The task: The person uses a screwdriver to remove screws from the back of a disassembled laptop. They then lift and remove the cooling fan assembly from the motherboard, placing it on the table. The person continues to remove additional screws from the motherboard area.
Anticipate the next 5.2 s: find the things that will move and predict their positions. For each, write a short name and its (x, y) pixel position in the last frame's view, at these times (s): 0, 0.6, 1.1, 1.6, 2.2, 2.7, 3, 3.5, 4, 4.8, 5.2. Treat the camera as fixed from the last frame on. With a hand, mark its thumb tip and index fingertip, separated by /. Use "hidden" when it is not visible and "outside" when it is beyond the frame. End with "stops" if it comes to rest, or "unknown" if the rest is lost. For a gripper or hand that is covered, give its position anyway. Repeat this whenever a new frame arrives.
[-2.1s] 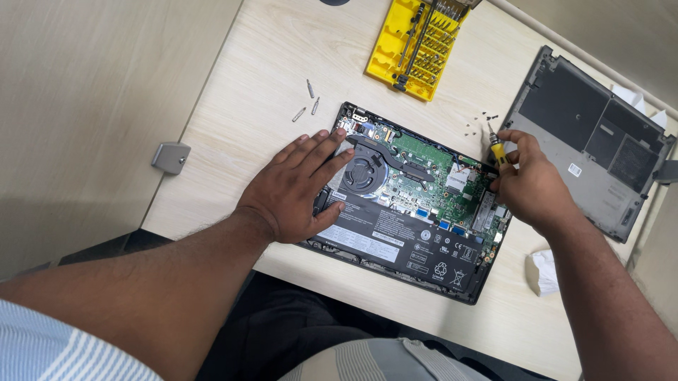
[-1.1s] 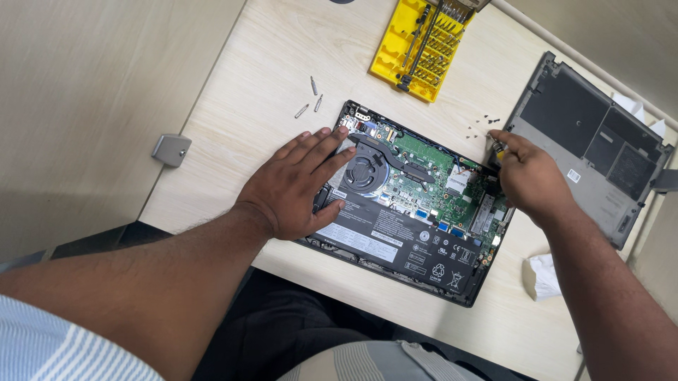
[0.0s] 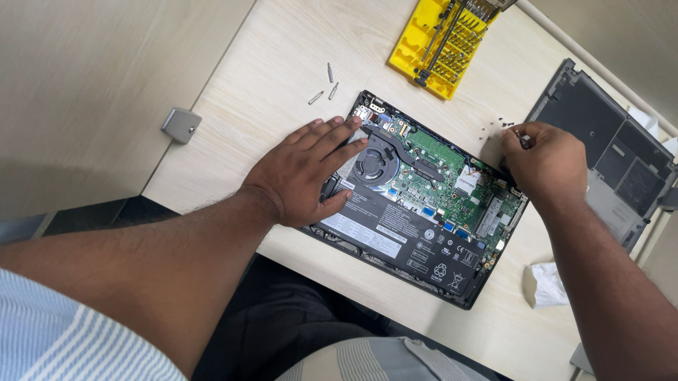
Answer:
yellow and black screwdriver: (525, 142) (542, 148) (464, 200) (451, 182) (511, 170) (521, 155) (507, 151) (480, 158) (518, 172) (462, 171) (460, 171)
right hand: (505, 135)/(511, 135) (522, 138)/(520, 139) (459, 210)/(463, 195) (447, 184)/(447, 164) (514, 172)/(547, 165) (534, 151)/(552, 143) (519, 147)/(539, 144) (494, 157)/(512, 152) (499, 164)/(496, 171) (450, 174)/(463, 162) (448, 172)/(463, 160)

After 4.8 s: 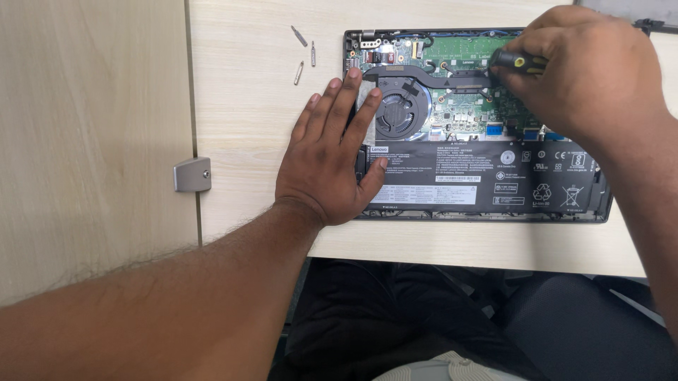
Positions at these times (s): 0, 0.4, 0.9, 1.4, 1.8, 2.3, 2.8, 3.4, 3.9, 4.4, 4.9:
yellow and black screwdriver: (521, 64) (518, 66) (482, 91) (472, 98) (464, 87) (393, 66) (386, 68) (395, 69) (424, 145) (396, 161) (364, 146)
left hand: (378, 158)/(375, 89) (377, 159)/(373, 90) (382, 157)/(355, 79) (383, 158)/(335, 85) unknown
right hand: (506, 76)/(518, 51) (502, 76)/(517, 50) (453, 104)/(465, 83) (440, 113)/(451, 116) (434, 98)/(443, 98) (374, 86)/(379, 58) (373, 86)/(377, 66) (382, 87)/(391, 69) (390, 157)/(382, 158) (366, 172)/(368, 186) (367, 153)/(369, 134)

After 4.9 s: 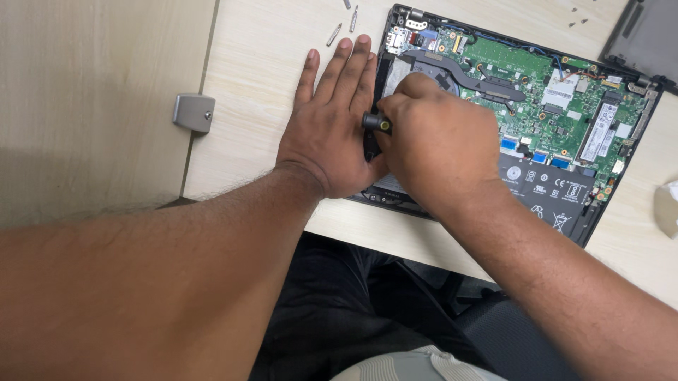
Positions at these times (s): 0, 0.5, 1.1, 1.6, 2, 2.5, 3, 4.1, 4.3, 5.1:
yellow and black screwdriver: (381, 124) (363, 128) (340, 123) (385, 96) (417, 81) (430, 65) (428, 106) outside (491, 19) (542, 122)
silver-grey tape strip: (395, 79) (395, 79) (395, 79) (395, 79) (389, 90) (392, 84) (392, 83) (408, 44) (433, 2) (478, 91)
left hand: (401, 151)/(365, 56) (397, 147)/(367, 52) (390, 140)/(362, 52) (393, 146)/(367, 51) (391, 142)/(365, 53) (391, 141)/(366, 50) (389, 142)/(374, 73) (390, 141)/(372, 85) (389, 142)/(371, 86) (392, 141)/(379, 79)
right hand: (382, 132)/(389, 113) (399, 144)/(401, 132) (385, 140)/(391, 114) (392, 121)/(410, 110) (401, 113)/(415, 100) (405, 96)/(420, 91) (395, 132)/(411, 103) (432, 20)/(442, 19) (503, 4)/(503, 8) (491, 116)/(482, 112)

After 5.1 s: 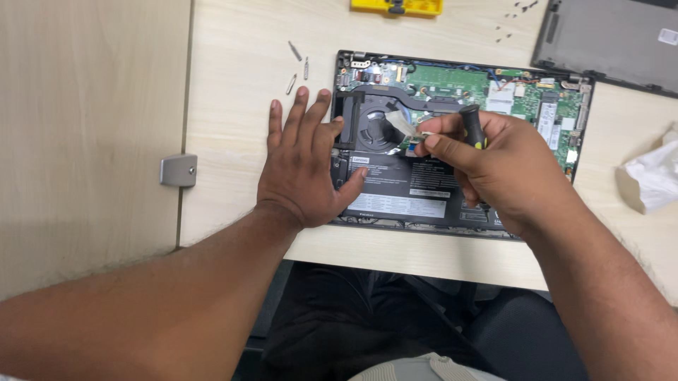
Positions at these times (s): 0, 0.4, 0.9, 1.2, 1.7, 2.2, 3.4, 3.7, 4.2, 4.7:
yellow and black screwdriver: (477, 138) (571, 170) (661, 225) outside (675, 253) (674, 241) (476, 133) (463, 179) (438, 162) (446, 110)
silver-grey tape strip: (404, 126) (539, 127) (670, 170) outside outside outside (548, 230) stops
left hand: (358, 172)/(336, 120) (361, 171)/(340, 118) (361, 168)/(341, 117) (358, 166)/(340, 114) (358, 164)/(336, 112) (359, 164)/(336, 110) (350, 167)/(327, 108) (349, 168)/(316, 95) stops
right hand: (432, 140)/(426, 136) (513, 169)/(510, 154) (613, 198)/(607, 194) (636, 218)/(649, 204) (640, 223)/(634, 230) (629, 219)/(635, 234) (467, 135)/(447, 143) (446, 140)/(429, 152) (408, 167)/(423, 170) (428, 118)/(440, 99)

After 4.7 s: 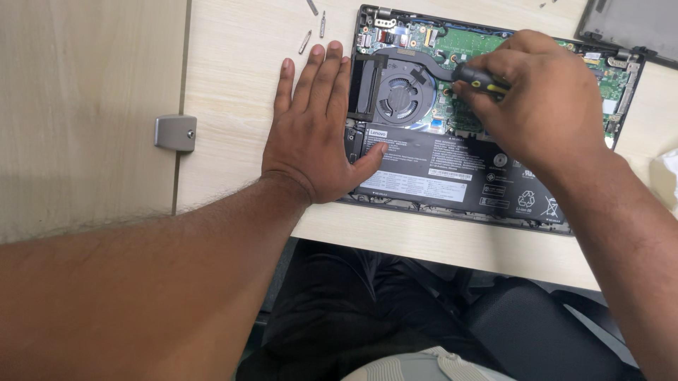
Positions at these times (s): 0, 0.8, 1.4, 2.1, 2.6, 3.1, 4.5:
yellow and black screwdriver: (484, 83) (468, 77) (473, 80) (570, 74) (514, 86) (525, 83) (531, 88)
right hand: (463, 90)/(478, 70) (459, 97)/(460, 68) (451, 91)/(461, 68) (529, 70)/(543, 61) (486, 95)/(497, 58) (491, 93)/(507, 58) (492, 94)/(506, 68)

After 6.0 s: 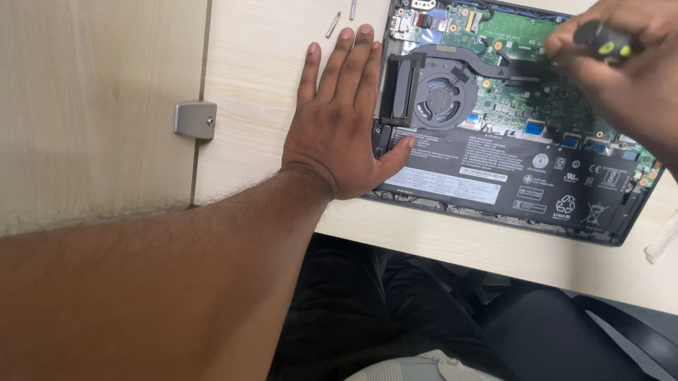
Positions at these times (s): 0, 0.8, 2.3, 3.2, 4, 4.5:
yellow and black screwdriver: (610, 44) (534, 24) (530, 25) (540, 30) (524, 29) (529, 30)
right hand: (544, 52)/(553, 48) (492, 41)/(523, 33) (487, 43)/(517, 48) (488, 41)/(501, 38) (483, 47)/(497, 34) (483, 45)/(485, 35)

